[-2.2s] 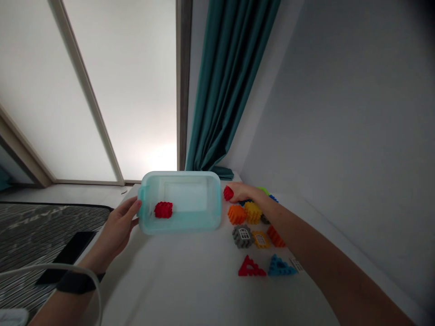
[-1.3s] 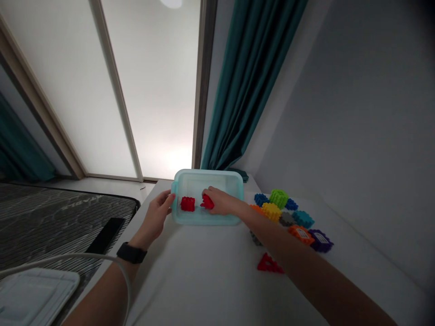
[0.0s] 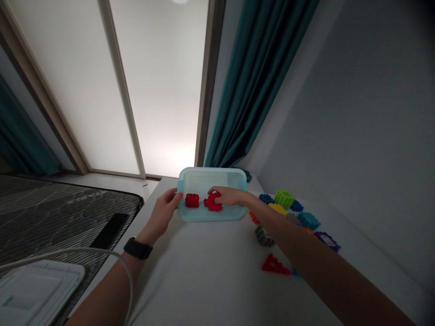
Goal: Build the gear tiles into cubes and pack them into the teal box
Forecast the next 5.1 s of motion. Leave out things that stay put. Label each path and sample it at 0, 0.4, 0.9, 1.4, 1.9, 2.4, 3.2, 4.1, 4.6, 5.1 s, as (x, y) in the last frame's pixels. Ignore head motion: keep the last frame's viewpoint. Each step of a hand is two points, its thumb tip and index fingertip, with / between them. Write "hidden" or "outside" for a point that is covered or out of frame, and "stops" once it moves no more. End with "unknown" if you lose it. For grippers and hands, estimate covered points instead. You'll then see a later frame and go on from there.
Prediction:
stack of red gear tiles: (213, 201) (200, 185) (193, 191) (191, 192) (192, 190) (191, 190) (195, 193) stops
right hand: (215, 201)/(208, 196) (203, 190)/(197, 175) (198, 199)/(193, 185) (194, 199)/(192, 187) (191, 198)/(192, 186) (188, 199)/(191, 187) (209, 212)/(209, 212) (198, 187)/(195, 184) (198, 189)/(193, 192) (199, 188)/(193, 190)

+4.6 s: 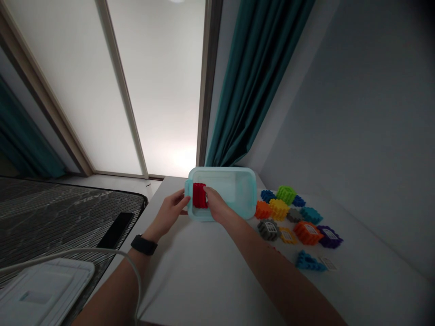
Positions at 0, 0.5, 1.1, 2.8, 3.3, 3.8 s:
teal plastic box: (222, 193) (222, 193) (224, 194) (208, 190) stops
stack of orange gear tiles: (262, 210) (262, 210) (262, 210) (259, 208) (249, 202) (250, 201)
left hand: (193, 197)/(194, 189) (193, 197)/(195, 189) (193, 198)/(195, 190) (181, 194)/(181, 186) stops
right hand: (201, 187)/(195, 190) (202, 186)/(195, 187) (207, 187)/(203, 185) (265, 221)/(248, 199) (255, 211)/(240, 198) (256, 209)/(242, 198)

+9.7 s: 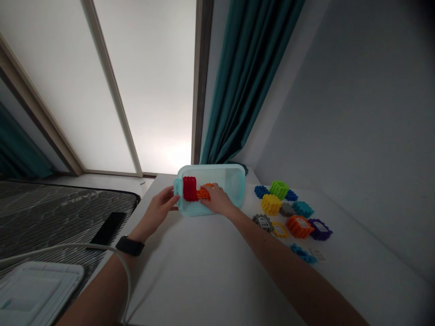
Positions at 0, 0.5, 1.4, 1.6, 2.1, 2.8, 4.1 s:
right hand: (201, 200)/(202, 188) (204, 195)/(201, 193) (208, 200)/(203, 189) (212, 199)/(209, 188) (216, 197)/(211, 191) (217, 187)/(209, 184) (218, 202)/(212, 186)

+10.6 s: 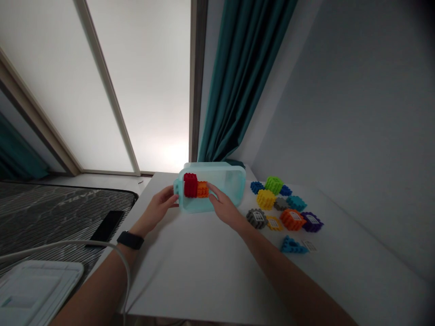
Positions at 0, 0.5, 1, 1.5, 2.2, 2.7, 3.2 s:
stack of gray gear tiles: (256, 218) (256, 218) (256, 218) (254, 219) (215, 191) (214, 188) (213, 187)
right hand: (209, 193)/(204, 183) (257, 212)/(246, 205) (259, 231)/(244, 204) (259, 230)/(247, 214) (218, 200)/(213, 191) (216, 195)/(213, 177) (216, 192)/(216, 184)

